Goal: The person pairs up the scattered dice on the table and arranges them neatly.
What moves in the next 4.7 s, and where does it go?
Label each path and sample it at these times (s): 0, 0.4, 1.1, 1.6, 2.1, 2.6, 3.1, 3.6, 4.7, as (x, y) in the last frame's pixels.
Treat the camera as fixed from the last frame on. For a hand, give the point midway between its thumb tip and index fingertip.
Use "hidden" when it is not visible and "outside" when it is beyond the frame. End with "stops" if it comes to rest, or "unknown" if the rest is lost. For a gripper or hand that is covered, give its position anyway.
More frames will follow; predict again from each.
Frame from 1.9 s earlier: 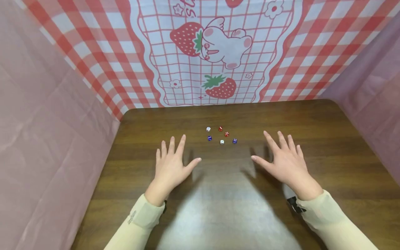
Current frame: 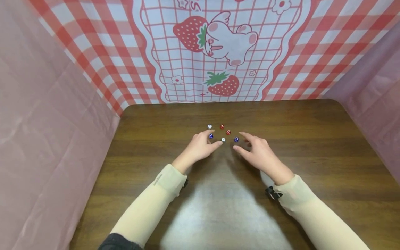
white die: (223, 140) (223, 140) (224, 139) (224, 140) (222, 143) (220, 150) (219, 157) stops
left hand: (222, 136) (224, 136) (227, 139) (228, 141) (226, 144) (224, 151) (224, 158) (223, 159) (221, 161)
right hand: (240, 139) (238, 140) (238, 143) (238, 144) (236, 147) (232, 150) (227, 157) (223, 159) (223, 160)

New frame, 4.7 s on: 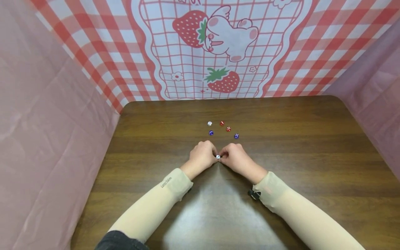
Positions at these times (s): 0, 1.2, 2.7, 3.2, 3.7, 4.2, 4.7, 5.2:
white die: (209, 124) (209, 124) (210, 124) (210, 123) (208, 124) (203, 133) (209, 148) (214, 158)
left hand: (222, 158) (222, 157) (215, 124) (215, 125) (213, 126) (208, 135) (214, 150) (218, 161)

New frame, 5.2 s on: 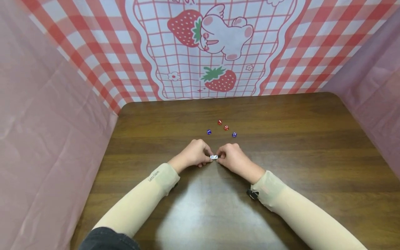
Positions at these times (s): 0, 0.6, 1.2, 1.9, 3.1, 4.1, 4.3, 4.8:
right hand: (220, 158) (221, 158) (221, 158) (221, 158) (220, 159) (220, 159) (219, 159) (235, 136)

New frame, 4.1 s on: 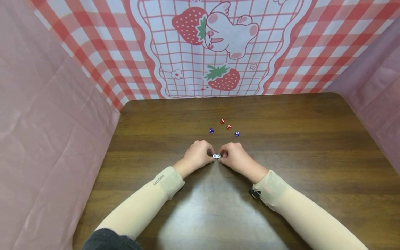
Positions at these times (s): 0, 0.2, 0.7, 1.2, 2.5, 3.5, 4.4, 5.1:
blue die: (238, 134) (238, 134) (238, 134) (237, 133) (220, 148) stops
left hand: (219, 158) (219, 158) (219, 157) (218, 158) (218, 157) (217, 157) (213, 134) (215, 131)
right hand: (222, 158) (222, 158) (238, 136) (240, 134) (224, 148) stops

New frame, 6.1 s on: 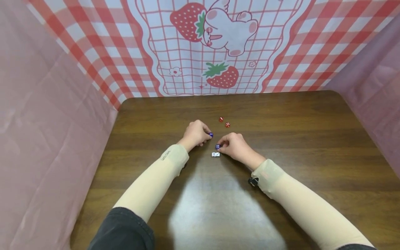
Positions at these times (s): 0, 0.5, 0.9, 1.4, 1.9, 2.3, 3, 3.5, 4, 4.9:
blue die: (211, 135) (212, 145) stops
red die: (227, 125) (227, 125) (227, 125) (227, 125) (227, 125) (227, 125) (227, 125) (227, 125) (227, 124) (219, 136)
left hand: (215, 136) (216, 147) stops
right hand: (221, 148) (221, 148) (220, 148) (220, 148) (221, 148) (221, 148) (227, 137) (233, 125) (230, 125) (222, 137)

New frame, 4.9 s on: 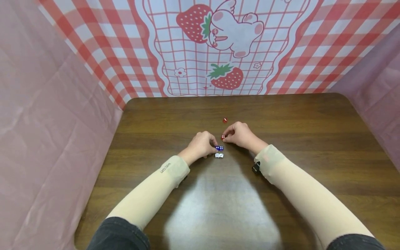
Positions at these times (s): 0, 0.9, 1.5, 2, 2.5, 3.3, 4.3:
left hand: (222, 150) (221, 150) (221, 150) (220, 143) (220, 126) (228, 122) (230, 122)

